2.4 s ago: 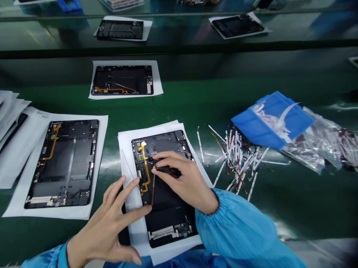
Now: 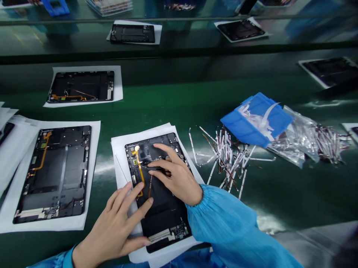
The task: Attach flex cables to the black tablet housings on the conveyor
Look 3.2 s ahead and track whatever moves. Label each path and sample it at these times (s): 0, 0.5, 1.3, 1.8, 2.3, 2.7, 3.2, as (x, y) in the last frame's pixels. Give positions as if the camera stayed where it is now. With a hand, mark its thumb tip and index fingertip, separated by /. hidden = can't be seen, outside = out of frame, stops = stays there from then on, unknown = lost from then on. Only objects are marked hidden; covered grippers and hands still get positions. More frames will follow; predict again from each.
black tweezers: (162, 171) (163, 163) (167, 160) (174, 171) (181, 182) (163, 164) (161, 164)
left hand: (148, 232)/(150, 200) (147, 196)/(153, 176) (146, 187)/(152, 169) (136, 172)/(139, 153) (144, 180)/(142, 157) (141, 192)/(146, 164) (141, 189)/(146, 163)
right hand: (152, 170)/(147, 166) (154, 161)/(151, 162) (160, 156)/(154, 154) (165, 200)/(148, 194) (174, 178)/(163, 175) (161, 168)/(157, 160) (161, 167)/(157, 161)

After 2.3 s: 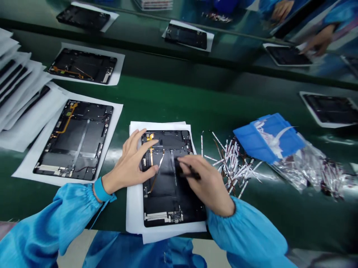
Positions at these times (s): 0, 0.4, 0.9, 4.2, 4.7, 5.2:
black tweezers: (189, 172) (173, 154) (172, 153) (280, 177) (346, 157) (204, 197)
left hand: (153, 164)/(157, 143) (148, 174)/(159, 149) (149, 171)/(159, 148) unknown
right hand: (182, 168)/(173, 163) (171, 157)/(169, 150) (171, 156)/(169, 150) (278, 168)/(258, 166) (321, 146)/(304, 137) (197, 182)/(189, 174)

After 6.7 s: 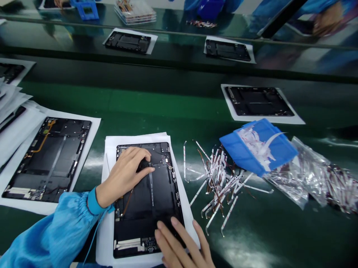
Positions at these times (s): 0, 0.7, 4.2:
black tweezers: (166, 230) (149, 245) hidden
black tablet housing: (148, 198) (148, 198) (108, 83)
thin copper flex cable: (128, 201) (128, 201) (102, 91)
white protective sheet: (144, 200) (144, 200) (110, 89)
left hand: (151, 167)/(149, 162) (150, 168)/(146, 165) (96, 68)/(92, 65)
right hand: (170, 243)/(154, 231) (153, 215)/(144, 198) unknown

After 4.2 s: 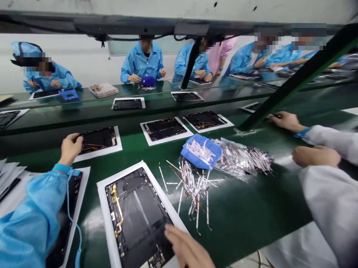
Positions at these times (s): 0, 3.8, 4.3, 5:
black tweezers: hidden (234, 263) outside outside
black tablet housing: (96, 140) (33, 157) stops
thin copper flex cable: (92, 146) (35, 162) stops
white protective sheet: (98, 143) (36, 159) stops

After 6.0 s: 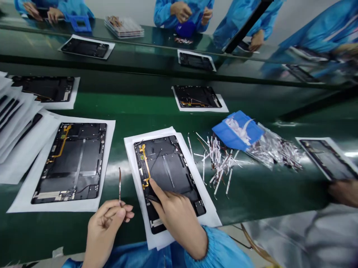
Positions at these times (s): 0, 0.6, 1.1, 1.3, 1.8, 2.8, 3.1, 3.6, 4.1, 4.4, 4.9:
black tweezers: (155, 199) (150, 201) (175, 222) outside outside (240, 238) (183, 196) (178, 194) (178, 195) (179, 194) (158, 201)
thin copper flex cable: (120, 189) (128, 195) (117, 194) (136, 234) outside (206, 218) (167, 180) (163, 178) (162, 177) (162, 177) (130, 229)
left hand: (124, 205)/(121, 202) (132, 215)/(129, 208) (127, 217)/(126, 208) (144, 241)/(142, 226) outside (181, 251)/(176, 236) (140, 204)/(143, 207) (143, 198)/(145, 204) (144, 197)/(145, 203) (143, 199)/(144, 202) (139, 231)/(144, 222)
right hand: (154, 197)/(150, 178) (146, 199)/(140, 185) (183, 194)/(167, 202) (190, 267)/(173, 264) outside (211, 232)/(222, 236) (165, 195)/(170, 197) (160, 193)/(163, 194) (160, 194)/(162, 195) (161, 194)/(163, 194) (156, 200)/(156, 201)

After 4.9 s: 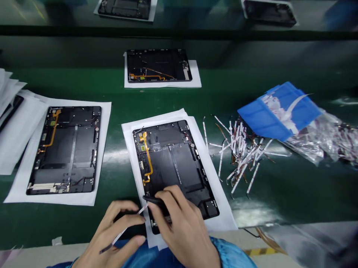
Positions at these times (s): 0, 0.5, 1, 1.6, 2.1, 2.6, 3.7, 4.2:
black tweezers: (158, 203) (177, 246) (181, 225) (186, 267) outside (200, 228) (179, 167) (177, 163)
thin copper flex cable: (124, 231) (143, 219) (158, 229) (147, 206) hidden hidden (158, 181) (158, 179)
left hand: (137, 230)/(142, 220) (138, 221)/(144, 211) (153, 216)/(158, 213) (138, 215)/(148, 205) (147, 213)/(159, 208) (139, 227)/(143, 195) (137, 242)/(151, 197) (139, 244)/(153, 194)
right hand: (156, 201)/(156, 201) (160, 218)/(153, 221) (161, 217)/(160, 219) (172, 236)/(154, 230) outside/(342, 97) (193, 191)/(181, 179) (167, 161)/(162, 163) (165, 161)/(163, 161)

